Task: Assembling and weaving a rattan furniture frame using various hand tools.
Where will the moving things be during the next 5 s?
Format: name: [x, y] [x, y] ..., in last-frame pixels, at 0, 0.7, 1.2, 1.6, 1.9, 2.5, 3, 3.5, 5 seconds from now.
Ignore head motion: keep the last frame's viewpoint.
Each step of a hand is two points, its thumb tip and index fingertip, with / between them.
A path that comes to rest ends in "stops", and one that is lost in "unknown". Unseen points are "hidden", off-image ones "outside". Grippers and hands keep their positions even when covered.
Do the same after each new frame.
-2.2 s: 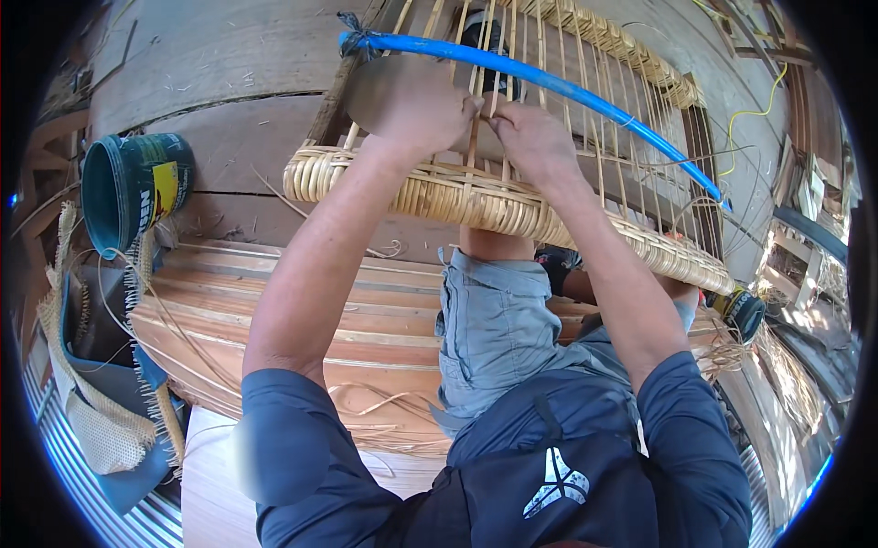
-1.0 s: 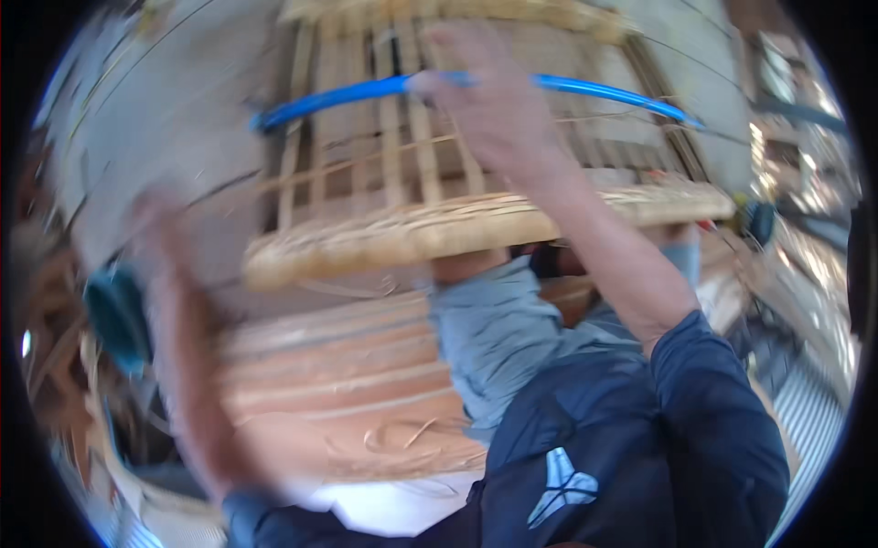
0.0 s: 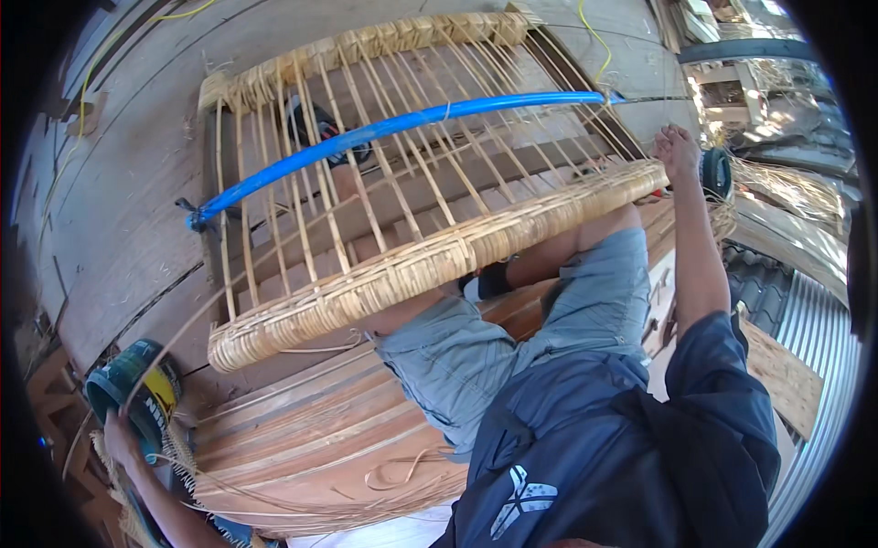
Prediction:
wooden frame with rattan weave: [405, 171] [405, 171] [405, 171] [405, 171] [405, 171] [405, 171] [405, 171] [415, 174] [396, 192]
long rattan strip: [370, 185] [385, 182] [386, 181] [411, 182] [389, 202] [397, 225] [409, 220] [420, 221] [326, 268]
left hand: [129, 389]/[126, 386] [199, 323]/[200, 337] [148, 345]/[147, 361] [172, 324]/[181, 326] [139, 334]/[135, 340] [145, 369]/[147, 375] [181, 345]/[190, 318] [158, 345]/[183, 362] [161, 347]/[187, 358]
right hand: [669, 128]/[670, 124] [654, 127]/[660, 132] [609, 94]/[624, 97] [611, 96]/[601, 83] [595, 133]/[594, 116] [537, 210]/[543, 179] [534, 252]/[535, 181] [579, 192]/[580, 153] [438, 281]/[422, 219]

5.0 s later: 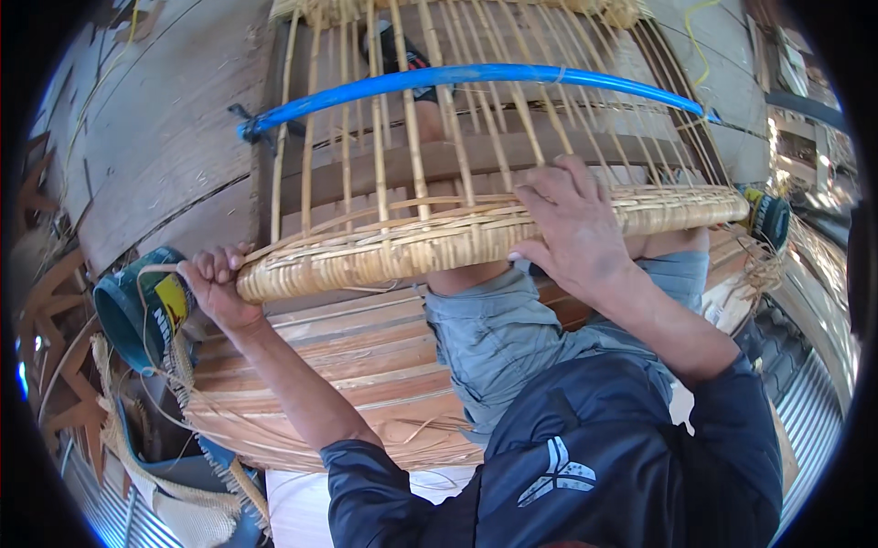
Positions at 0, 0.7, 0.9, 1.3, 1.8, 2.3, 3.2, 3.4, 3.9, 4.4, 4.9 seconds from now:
wooden frame with rattan weave: [473, 144] [439, 128] [438, 123] [437, 127] [492, 94] [746, 90] hidden [734, 198] [664, 172] [686, 181] [668, 157]
long rattan strip: [398, 208] [286, 232] [302, 226] [290, 227] [249, 218] hidden hidden [150, 114] [556, 153] [723, 284] [712, 304]
left hand: [182, 264]/[209, 279] [185, 252]/[200, 257] [183, 240]/[204, 250] [195, 237]/[210, 255] [236, 254]/[250, 244] unknown
right hand: [518, 252]/[519, 181] [342, 277]/[335, 215] [342, 280]/[338, 220] [342, 277]/[333, 216] [644, 225]/[663, 183] [639, 247]/[669, 203] unknown

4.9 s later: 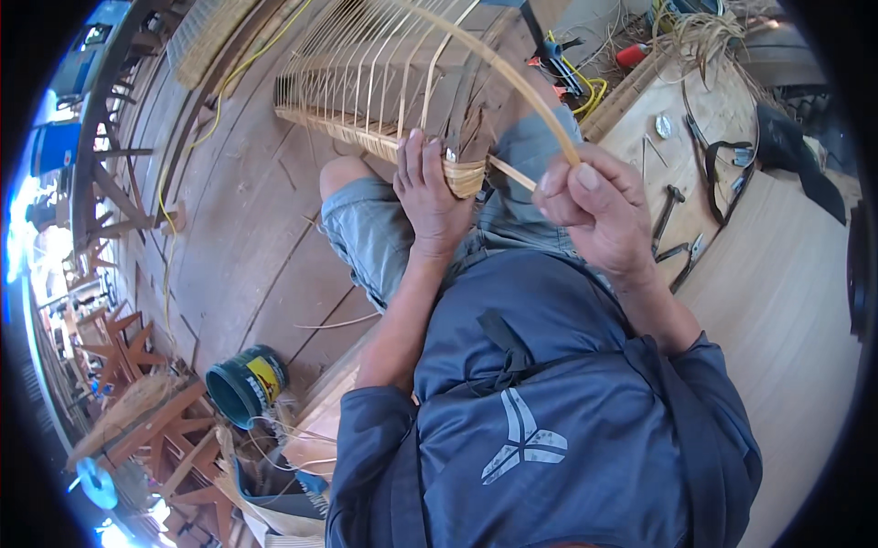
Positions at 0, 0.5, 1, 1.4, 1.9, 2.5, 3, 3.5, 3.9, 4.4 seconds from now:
wooden frame with rattan weave: [391, 82] [389, 93] [372, 104] [366, 117] stops
long rattan strip: [542, 110] [255, 317] [337, 286] [300, 319] [327, 292] [436, 221] [423, 217] [430, 220] [424, 226] [430, 219]
black-handled knife: hidden [628, 250] [628, 250] [627, 283] [553, 271] [381, 248] [392, 282] [354, 252] [387, 274] [379, 272]
left hand: [472, 178]/[438, 142] [383, 213]/[330, 189] [316, 267]/[283, 252] [290, 288]/[292, 285] [334, 257]/[351, 249] [389, 285]/[407, 279] [384, 297]/[402, 294] [385, 297]/[400, 295] [391, 299]/[407, 295] [389, 298]/[402, 301]
right hand: [589, 167]/[548, 185] [344, 341]/[360, 325] [529, 186]/[516, 166] [632, 254]/[638, 256] [640, 255]/[651, 250] [403, 251]/[393, 234] [409, 271]/[400, 261] [382, 238]/[380, 226] [400, 263]/[395, 254] [398, 265]/[393, 256]

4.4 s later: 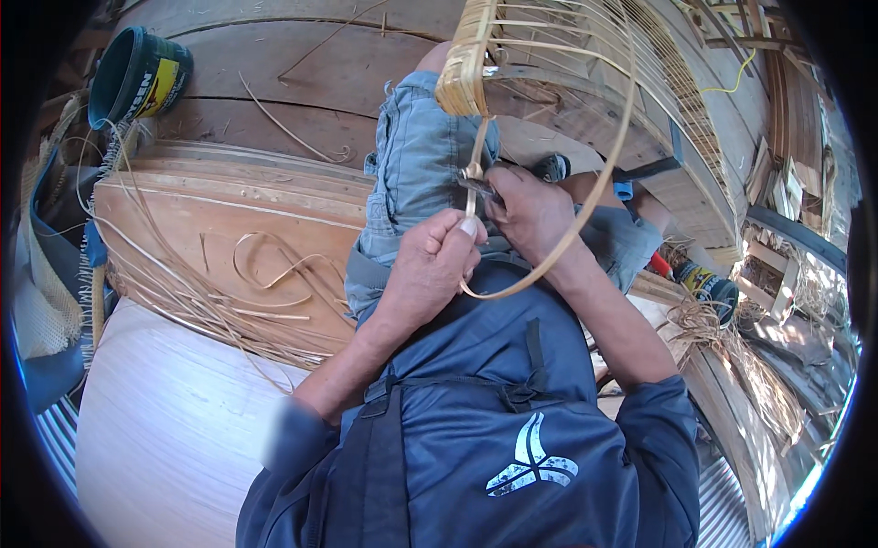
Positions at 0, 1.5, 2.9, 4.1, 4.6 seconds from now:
long rattan strip: [573, 230] [546, 218] [507, 243] [572, 225] [527, 213]
black-handled knife: [483, 190] [489, 188] [488, 159] [503, 160] [546, 230]
left hand: [469, 225]/[479, 244] [475, 191]/[484, 200] [464, 185]/[475, 194] [474, 169]/[469, 149] [469, 136]/[466, 127]
right hand: [489, 201]/[495, 190] [497, 191]/[502, 180] [488, 170]/[494, 154] [485, 159]/[495, 138] [536, 161]/[507, 178]

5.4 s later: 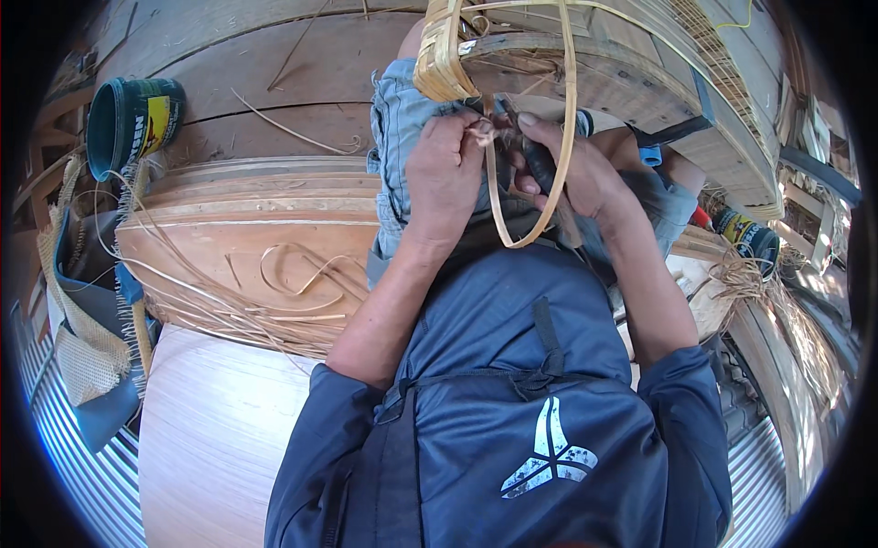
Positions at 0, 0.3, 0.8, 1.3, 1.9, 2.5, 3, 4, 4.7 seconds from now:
wooden frame with rattan weave: [604, 68] [604, 68] [604, 68] [604, 68] [604, 68] [604, 68] [655, 31] [479, 4] outside
long rattan strip: [556, 192] [566, 188] [578, 163] [627, 146] [469, 19] [491, 6] [627, 118] [627, 118] [764, 116]
black-handled knife: [545, 175] [527, 150] [550, 145] [604, 225] [603, 195] [668, 289] hidden hidden [659, 336]
left hand: [470, 131]/[471, 119] [470, 135]/[474, 122] [393, 114]/[412, 124] [523, 183]/[546, 154] [468, 49]/[460, 32] [536, 50]/[524, 49] outside [417, 47]/[427, 46] [834, 308]/[797, 209]
right hand: [519, 114]/[511, 149] [507, 99]/[504, 141] [530, 107]/[540, 144] [589, 161]/[575, 174] [578, 160]/[578, 159] [658, 271]/[659, 265] [724, 178]/[683, 140] [674, 122]/[649, 119] [802, 206]/[779, 179]

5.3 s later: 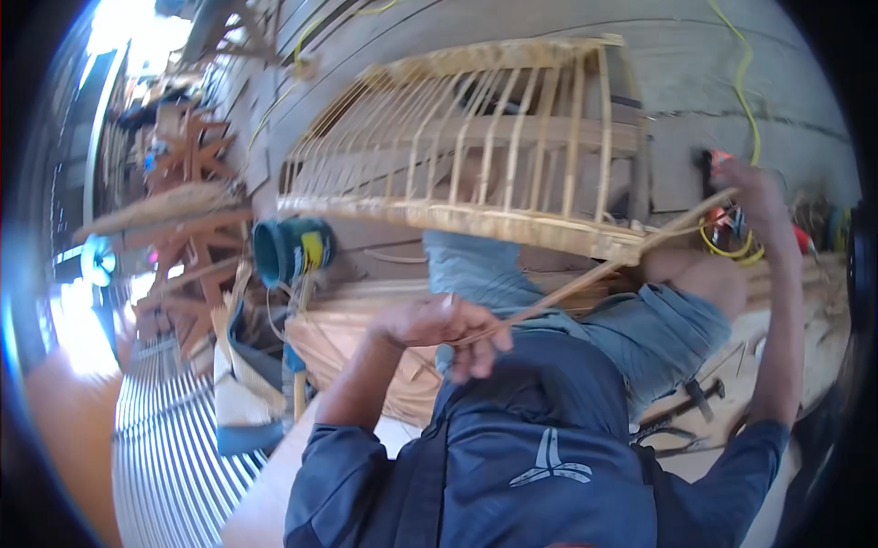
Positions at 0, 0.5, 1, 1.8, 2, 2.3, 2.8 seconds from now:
long rattan strip: [604, 271] [566, 185] [712, 219] [666, 191] [673, 195] [658, 191] [609, 181]
left hand: [470, 305]/[489, 343] [506, 222]/[501, 219] [599, 219]/[589, 213] [529, 201]/[528, 200] [525, 176]/[521, 164] [541, 173]/[534, 171] [494, 171]/[489, 162]
right hand: [729, 195]/[727, 178] [668, 178]/[664, 163] [641, 223]/[646, 219] [568, 205]/[572, 189] [573, 189]/[579, 192] [567, 190]/[571, 183] [520, 181]/[533, 190]

